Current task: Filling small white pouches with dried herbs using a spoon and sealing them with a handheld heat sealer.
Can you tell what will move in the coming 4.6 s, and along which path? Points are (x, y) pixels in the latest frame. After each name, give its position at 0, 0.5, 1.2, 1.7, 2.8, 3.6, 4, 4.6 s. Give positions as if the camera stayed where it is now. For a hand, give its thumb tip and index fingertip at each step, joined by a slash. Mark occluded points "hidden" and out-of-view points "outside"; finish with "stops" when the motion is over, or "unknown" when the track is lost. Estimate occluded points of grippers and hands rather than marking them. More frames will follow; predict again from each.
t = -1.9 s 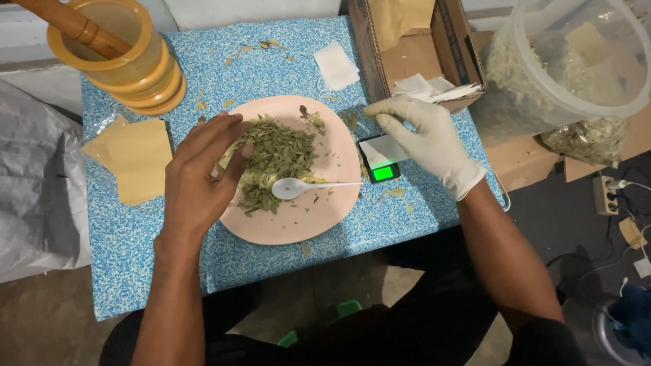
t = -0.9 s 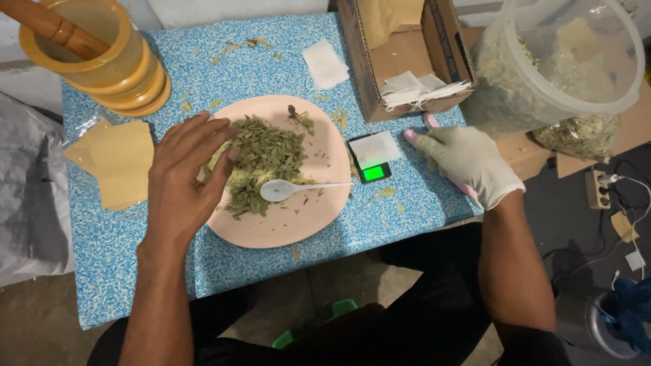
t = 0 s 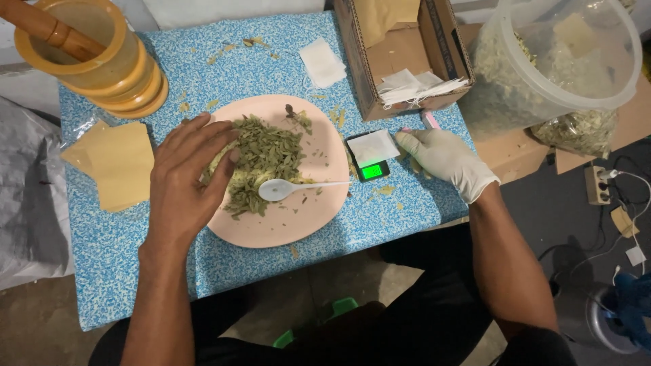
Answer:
small white pouch: (373, 147) (370, 146) (325, 170) (298, 166) (259, 142) (257, 139) (263, 141) (264, 139)
pink handheld heat sealer: (430, 122) (430, 122) (430, 122) (430, 122) (430, 122) (429, 151) (409, 162) (235, 145)
left hand: (237, 151)/(238, 134) (241, 153)/(243, 136) (297, 181)/(296, 152) (280, 165)/(283, 154) (242, 147)/(245, 141) (235, 147)/(234, 123) (241, 147)/(244, 135) (240, 144)/(238, 119)
right hand: (402, 133)/(404, 153) (391, 145)/(396, 151) (350, 159)/(350, 156) (311, 151)/(311, 141) (401, 137)/(419, 122) (431, 163)/(445, 150) (431, 173)/(429, 138) (309, 153)/(298, 116)

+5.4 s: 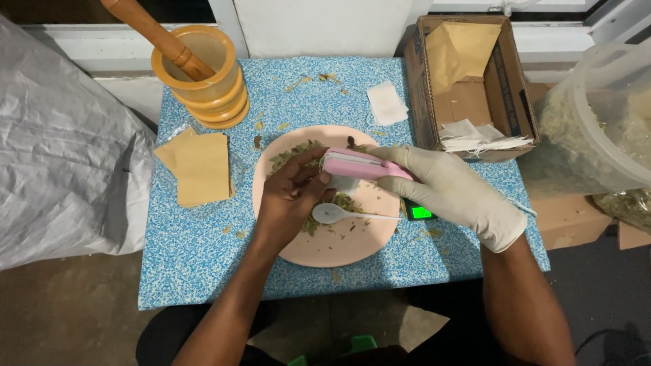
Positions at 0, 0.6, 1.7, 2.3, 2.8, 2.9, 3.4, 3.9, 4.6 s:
small white pouch: (344, 179) (345, 181) (341, 195) (330, 201) (333, 183) (333, 186) (334, 189) (336, 188) (338, 168)
pink handheld heat sealer: (364, 166) (361, 165) (352, 191) (353, 188) (359, 175) (357, 175) (362, 177) (364, 174) (369, 163)
left hand: (327, 174)/(326, 147) (328, 174)/(326, 147) (312, 164)/(317, 152) (318, 177)/(329, 161) (327, 177)/(328, 161) (325, 174)/(329, 161) (327, 174)/(333, 164) (334, 178)/(334, 165) (321, 159)/(323, 146)
right hand: (376, 182)/(368, 151) (373, 178)/(363, 152) (376, 196)/(367, 178) (370, 193)/(358, 172) (368, 187)/(361, 160) (367, 187)/(360, 161) (364, 190)/(360, 161) (365, 185)/(362, 158) (370, 171)/(364, 142)

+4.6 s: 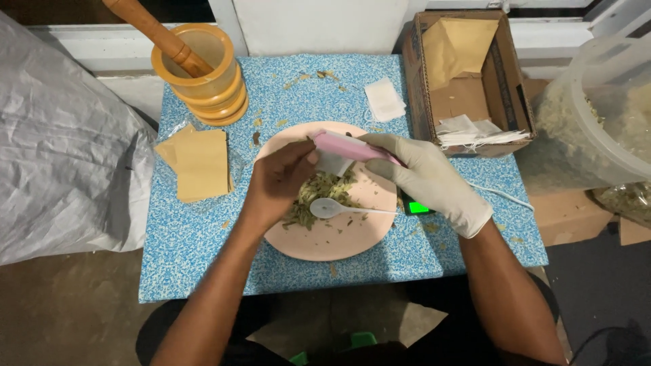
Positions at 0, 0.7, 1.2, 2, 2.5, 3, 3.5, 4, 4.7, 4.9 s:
small white pouch: (334, 163) (344, 148) (343, 150) (345, 151) (347, 151) (346, 152) (345, 151) (345, 149) (340, 153) (340, 152)
pink handheld heat sealer: (354, 148) (365, 133) stops
left hand: (317, 153)/(320, 141) (331, 138)/(340, 125) (327, 137)/(333, 129) (330, 144)/(335, 132) (329, 145)/(337, 136) (329, 145)/(335, 136) (328, 143)/(333, 134) (328, 142)/(334, 133) (321, 143)/(329, 137) (324, 143)/(330, 137)
right hand: (366, 165)/(360, 137) (376, 149)/(371, 121) (377, 153)/(370, 123) (378, 152)/(370, 126) (378, 153)/(367, 136) (375, 153)/(365, 139) (371, 148)/(361, 136) (373, 146)/(362, 136) (372, 150)/(362, 133) (374, 145)/(363, 126)

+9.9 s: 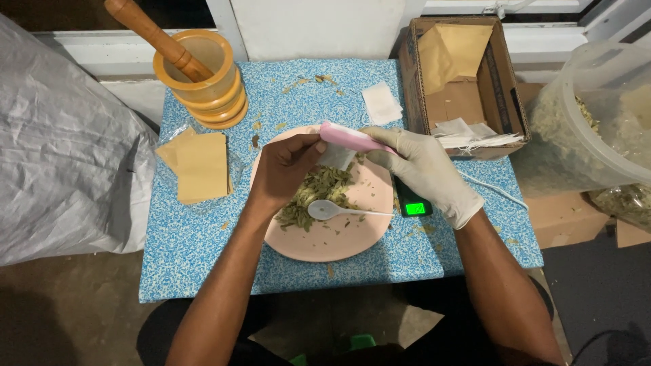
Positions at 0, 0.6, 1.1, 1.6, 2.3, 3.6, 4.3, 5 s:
small white pouch: (337, 156) (337, 156) (336, 156) (331, 148) (321, 138) (344, 163) (337, 169) (349, 164)
pink handheld heat sealer: (359, 139) (359, 140) (359, 140) (373, 140) (477, 187) (481, 199) stops
left hand: (320, 144)/(326, 137) (320, 145)/(327, 137) (320, 145)/(327, 139) (318, 142)/(325, 138) (303, 137)/(308, 128) (324, 159)/(336, 156) (328, 165)/(341, 159) (326, 158)/(339, 149)
right hand: (366, 154)/(359, 131) (368, 153)/(361, 131) (366, 154)/(359, 131) (383, 159)/(375, 127) (474, 204)/(479, 174) (405, 174)/(390, 138) (335, 170)/(334, 157) (364, 152)/(357, 142)

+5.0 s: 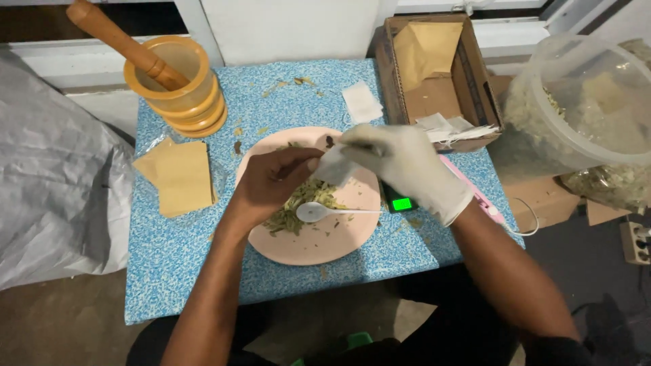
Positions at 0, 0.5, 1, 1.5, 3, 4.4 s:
small white pouch: (334, 166) (454, 78) (446, 122) (437, 126) hidden hidden
small white pouch: (361, 103) (361, 103) (361, 103) (361, 103) (362, 104) (316, 184)
left hand: (311, 161)/(323, 151) (297, 155)/(307, 143) (295, 154)/(305, 143) (285, 153)/(295, 144) (270, 156)/(281, 139) (306, 175)/(302, 167)
right hand: (348, 153)/(341, 143) (473, 67)/(468, 64) (461, 122)/(463, 121) (465, 127)/(459, 125) (371, 97)/(373, 95) (322, 163)/(309, 148)

